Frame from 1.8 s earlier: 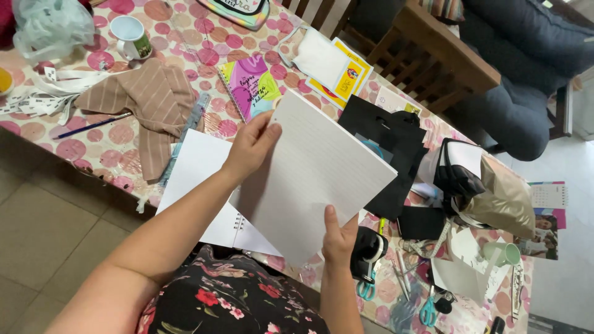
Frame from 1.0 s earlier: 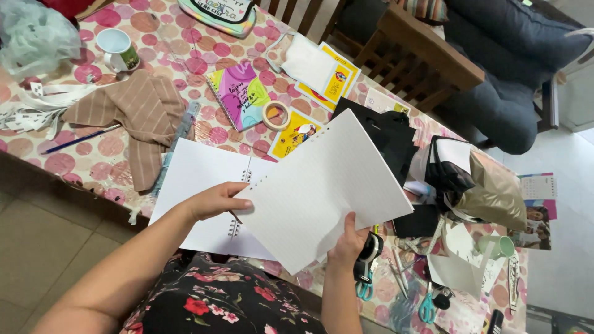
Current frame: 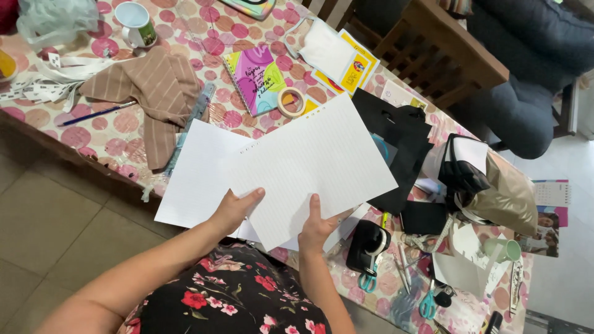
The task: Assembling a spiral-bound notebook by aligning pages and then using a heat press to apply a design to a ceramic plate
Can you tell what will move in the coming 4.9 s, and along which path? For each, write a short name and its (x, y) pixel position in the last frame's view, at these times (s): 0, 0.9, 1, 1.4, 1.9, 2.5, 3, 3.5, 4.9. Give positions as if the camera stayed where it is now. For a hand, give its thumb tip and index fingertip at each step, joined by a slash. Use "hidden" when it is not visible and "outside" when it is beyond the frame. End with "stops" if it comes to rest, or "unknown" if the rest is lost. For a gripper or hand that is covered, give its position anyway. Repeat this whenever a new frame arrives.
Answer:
stack of hole-punched lined sheets: (308, 169) (238, 151) (235, 152) (231, 152) (221, 173) (207, 190) (208, 192) (208, 191) (212, 174)
left hand: (267, 188)/(259, 177) (236, 161)/(225, 149) (231, 163)/(226, 151) (201, 161)/(212, 150) (194, 185)/(188, 179) (188, 195)/(180, 187) (186, 197)/(177, 188) (186, 198)/(185, 199) (192, 181)/(186, 178)
right hand: (305, 189)/(351, 196) (241, 190)/(244, 165) (228, 208)/(241, 171) (294, 160)/(282, 161) (265, 177)/(261, 183) (246, 188)/(248, 194) (247, 191)/(247, 195) (248, 190)/(247, 193) (262, 170)/(264, 169)

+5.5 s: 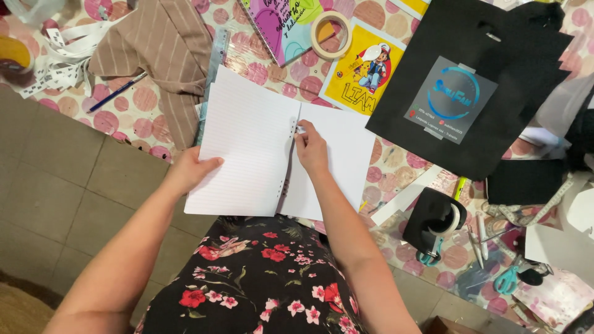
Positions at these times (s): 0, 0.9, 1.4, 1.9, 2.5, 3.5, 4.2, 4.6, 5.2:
stack of hole-punched lined sheets: (244, 147) (246, 149) (246, 151) (253, 153) (248, 153) (250, 155) (256, 155) (260, 156) (243, 149)
left hand: (220, 161)/(215, 156) (223, 166)/(219, 163) (224, 170)/(220, 165) (231, 171)/(222, 170) (224, 170)/(218, 167) (226, 170)/(218, 167) (233, 174)/(224, 167) (239, 177)/(229, 167) (223, 164)/(215, 159)
right hand: (299, 135)/(300, 125) (296, 136)/(292, 129) (295, 137)/(291, 129) (296, 134)/(291, 124) (295, 135)/(291, 129) (296, 136)/(294, 132) (293, 140)/(292, 137) (291, 140)/(291, 136) (297, 160)/(294, 149)

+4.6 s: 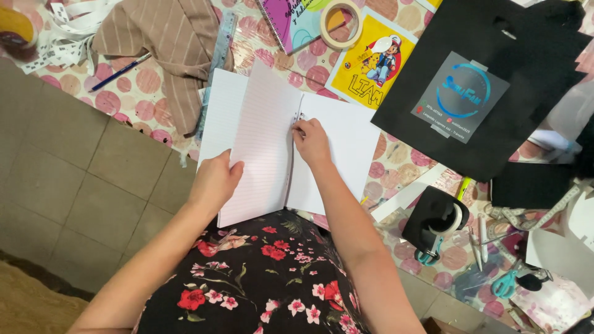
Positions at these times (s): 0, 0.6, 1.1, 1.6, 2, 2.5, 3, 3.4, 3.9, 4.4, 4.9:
stack of hole-punched lined sheets: (263, 146) (246, 138) (249, 137) (246, 138) (246, 138) (250, 139) (245, 139) (246, 139) (248, 140) (248, 141) (254, 141)
left hand: (240, 165)/(231, 155) (226, 152)/(217, 146) (225, 179)/(210, 152) (223, 178)/(204, 147) (223, 180)/(202, 145) (227, 187)/(205, 153) (219, 180)/(199, 146) (221, 182)/(199, 147) (222, 183)/(199, 148) (222, 186)/(199, 151) (227, 189)/(206, 153)
right hand: (295, 132)/(295, 128) (300, 152)/(298, 140) (282, 184)/(290, 172) (284, 185)/(290, 170) (285, 184)/(283, 176) (287, 186)/(284, 174) (285, 185)/(285, 173) (286, 185)/(283, 178) (287, 187)/(283, 181) stops

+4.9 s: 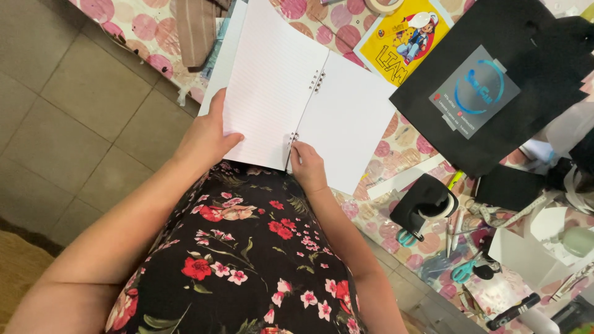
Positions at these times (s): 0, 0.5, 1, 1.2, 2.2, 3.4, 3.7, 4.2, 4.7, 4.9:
left hand: (239, 136)/(222, 92) (251, 144)/(237, 99) (242, 140)/(224, 96) (248, 140)/(231, 96) (236, 136)/(218, 92) (229, 131)/(211, 87) (229, 129)/(213, 87) (225, 125)/(209, 86) (272, 148)/(282, 135) (272, 154)/(284, 137)
right hand: (293, 149)/(292, 144) (293, 151)/(290, 146) (292, 150)/(291, 145) (292, 150)/(290, 145) (288, 150)/(289, 147) (288, 151)/(289, 147) (286, 150)/(288, 147) (290, 153)/(290, 145) (294, 149)/(304, 136) (295, 152)/(299, 140)

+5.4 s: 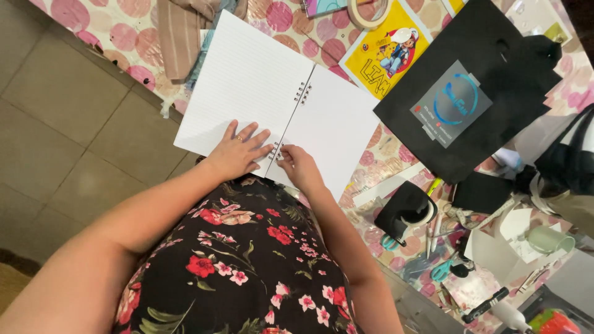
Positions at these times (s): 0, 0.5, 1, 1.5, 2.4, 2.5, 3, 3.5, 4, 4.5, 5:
left hand: (258, 166)/(271, 147) (268, 128)/(273, 105) (281, 115)/(294, 93) (281, 114)/(294, 91) (283, 112)/(296, 90) (283, 113)/(297, 90) (282, 114)/(295, 92) (304, 111)/(298, 89) (310, 95)/(304, 83) (310, 94)/(304, 88) (310, 95)/(303, 90)
right hand: (278, 163)/(281, 149) (309, 105)/(315, 92) (303, 100)/(307, 89) (304, 101)/(304, 87) (306, 78)/(305, 65) (305, 83)/(299, 76) (296, 88)/(313, 84) (316, 79)/(310, 68) (308, 79)/(303, 78) stops

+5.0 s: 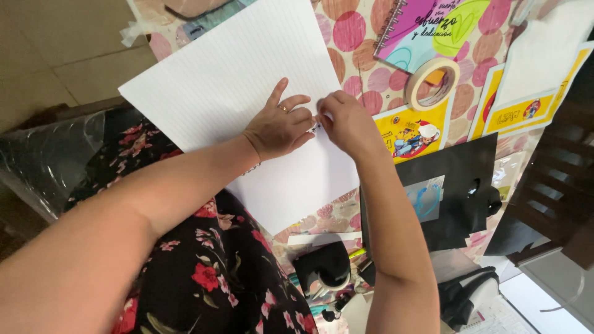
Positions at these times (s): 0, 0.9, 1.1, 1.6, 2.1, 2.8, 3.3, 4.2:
left hand: (314, 133)/(310, 123) (311, 136)/(300, 130) (311, 135)/(304, 129) (313, 138)/(306, 124) (313, 137)/(309, 131) (315, 133)/(309, 132) (312, 131)/(306, 134) (310, 131)/(304, 136)
right hand: (320, 116)/(322, 111) (316, 125)/(318, 121) (314, 123)/(317, 120) (318, 126)/(314, 121) (318, 124)/(317, 120) (315, 121)/(318, 119) (327, 122)/(325, 118) (329, 115)/(331, 108)

